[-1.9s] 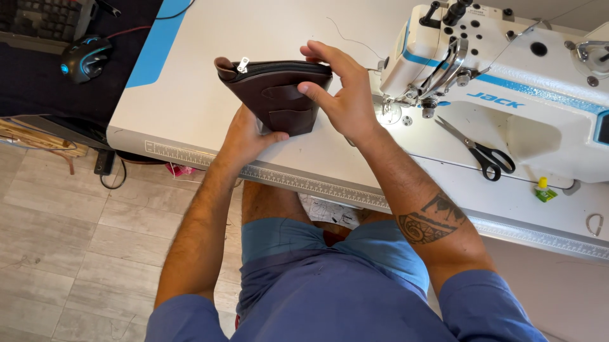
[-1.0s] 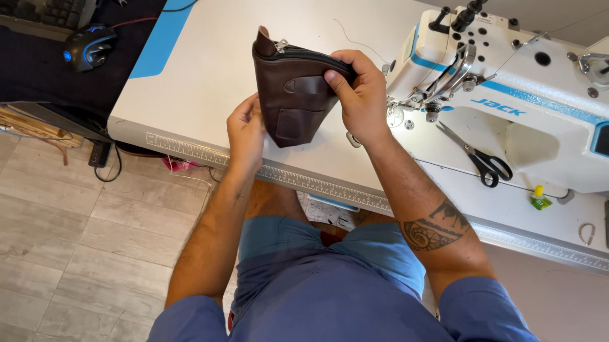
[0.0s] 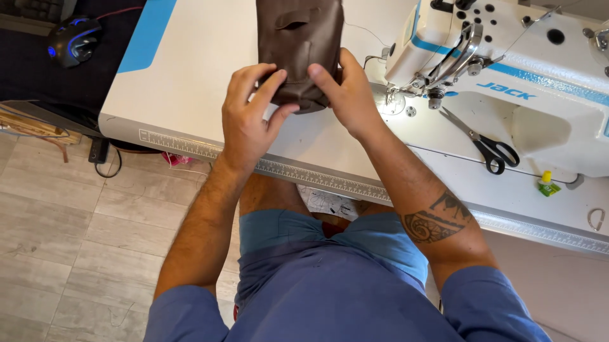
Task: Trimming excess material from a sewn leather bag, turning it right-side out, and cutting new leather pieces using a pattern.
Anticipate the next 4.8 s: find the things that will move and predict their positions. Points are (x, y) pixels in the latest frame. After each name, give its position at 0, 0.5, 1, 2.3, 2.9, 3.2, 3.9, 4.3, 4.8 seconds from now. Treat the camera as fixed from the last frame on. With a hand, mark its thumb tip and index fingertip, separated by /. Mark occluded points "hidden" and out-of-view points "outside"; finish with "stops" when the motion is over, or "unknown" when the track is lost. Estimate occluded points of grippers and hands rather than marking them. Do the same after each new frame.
brown leather zip pouch: (300, 49) (292, 70) (303, 69) (303, 69) (284, 72) (287, 61) (277, 66) (278, 72) (258, 72)
left hand: (297, 99)/(281, 73) (284, 84)/(280, 86) (293, 79)/(294, 72) (287, 103)/(278, 103) (255, 117)/(247, 83) (264, 118)/(246, 77) (266, 107)/(241, 74) (270, 107)/(258, 77) (257, 108)/(232, 78)
right hand: (315, 68)/(318, 62) (307, 90)/(313, 91) (303, 97)/(320, 87) (304, 109)/(318, 108) (310, 84)/(314, 66) (308, 84)/(313, 53) (318, 85)/(315, 66) (308, 102)/(310, 78) (305, 104)/(316, 68)

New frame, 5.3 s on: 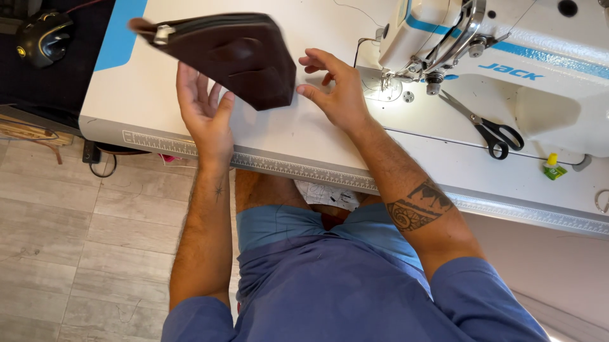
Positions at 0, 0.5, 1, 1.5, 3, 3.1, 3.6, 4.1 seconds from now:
brown leather zip pouch: (236, 59) (282, 55) (288, 55) (282, 58) (261, 65) stops
left hand: (230, 95)/(186, 64) (255, 80)/(241, 44) (247, 74)/(246, 45) (244, 84)/(233, 71) (269, 124)/(256, 81) (269, 123)/(256, 81) (271, 117)/(260, 72) (277, 120)/(253, 70)
right hand: (296, 90)/(306, 52) (324, 50)/(329, 18) (331, 55)/(338, 28) (325, 59)/(331, 37) (288, 115)/(294, 53) (290, 111)/(293, 56) (291, 115)/(292, 68) (291, 117)/(294, 51)

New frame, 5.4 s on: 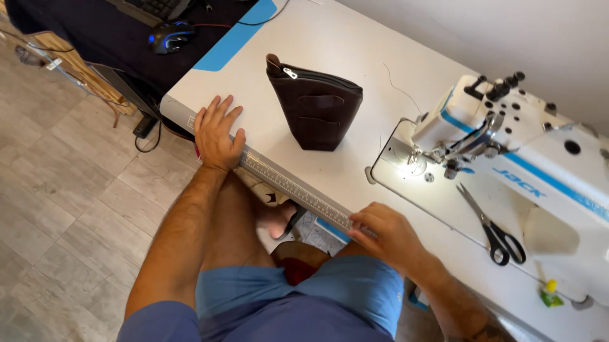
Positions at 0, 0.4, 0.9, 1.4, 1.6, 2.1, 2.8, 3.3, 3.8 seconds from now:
brown leather zip pouch: (317, 107) (317, 107) (324, 122) (179, 94) outside outside outside hidden hidden
left hand: (242, 129)/(241, 109) (241, 126)/(244, 106) (238, 132)/(236, 104) (98, 86)/(100, 73) outside outside outside unknown
right hand: (347, 231)/(351, 223) (340, 174)/(353, 140) (333, 122)/(351, 94) (201, 61)/(201, 69) outside outside outside unknown

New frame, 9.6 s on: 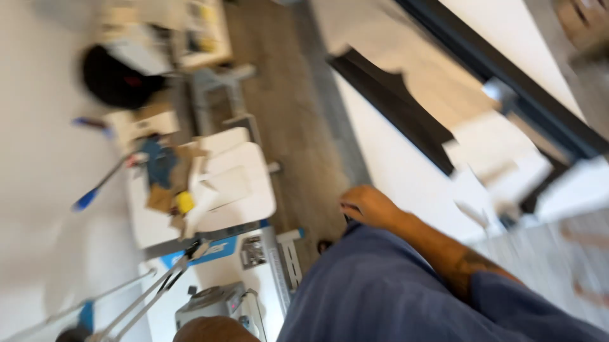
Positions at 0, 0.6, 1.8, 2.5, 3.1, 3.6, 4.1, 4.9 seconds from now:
beige paper pattern: (490, 147) (490, 147) (490, 147) (489, 148) (493, 151) (504, 167) (512, 239) (418, 210)
black sheet of material: (395, 106) (395, 106) (395, 106) (395, 106) (395, 106) (395, 106) (403, 119) (396, 127)
right hand: (340, 214)/(341, 210) (417, 186)/(416, 185) (411, 190)/(411, 191) (499, 145)/(531, 152) (474, 162)/(513, 177) (509, 193)/(510, 197) (509, 270)/(505, 274) (422, 235)/(421, 237)

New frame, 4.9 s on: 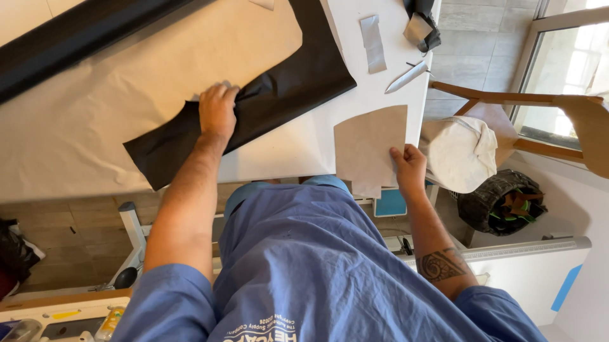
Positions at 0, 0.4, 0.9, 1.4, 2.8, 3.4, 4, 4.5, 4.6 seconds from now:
beige paper pattern: (369, 150) (360, 152) (285, 86) (270, 58) (267, 55) (256, 88) stops
black sheet of material: (245, 109) (228, 77) (219, 90) (205, 84) (179, 98) stops
left hand: (234, 95)/(238, 88) (201, 33)/(205, 28) (203, 74)/(201, 57) (188, 74)/(174, 49) (250, 111)/(242, 82) (272, 220)/(263, 214) (334, 276)/(336, 272) (388, 271)/(385, 265) (390, 272)/(387, 266)
right hand: (393, 148)/(395, 150) (385, 152)/(388, 160) (308, 105)/(309, 101) (293, 81)/(295, 80) (287, 104)/(294, 68) (312, 157)/(311, 151) (272, 240)/(268, 240) (300, 272)/(298, 274) (298, 267)/(296, 269)

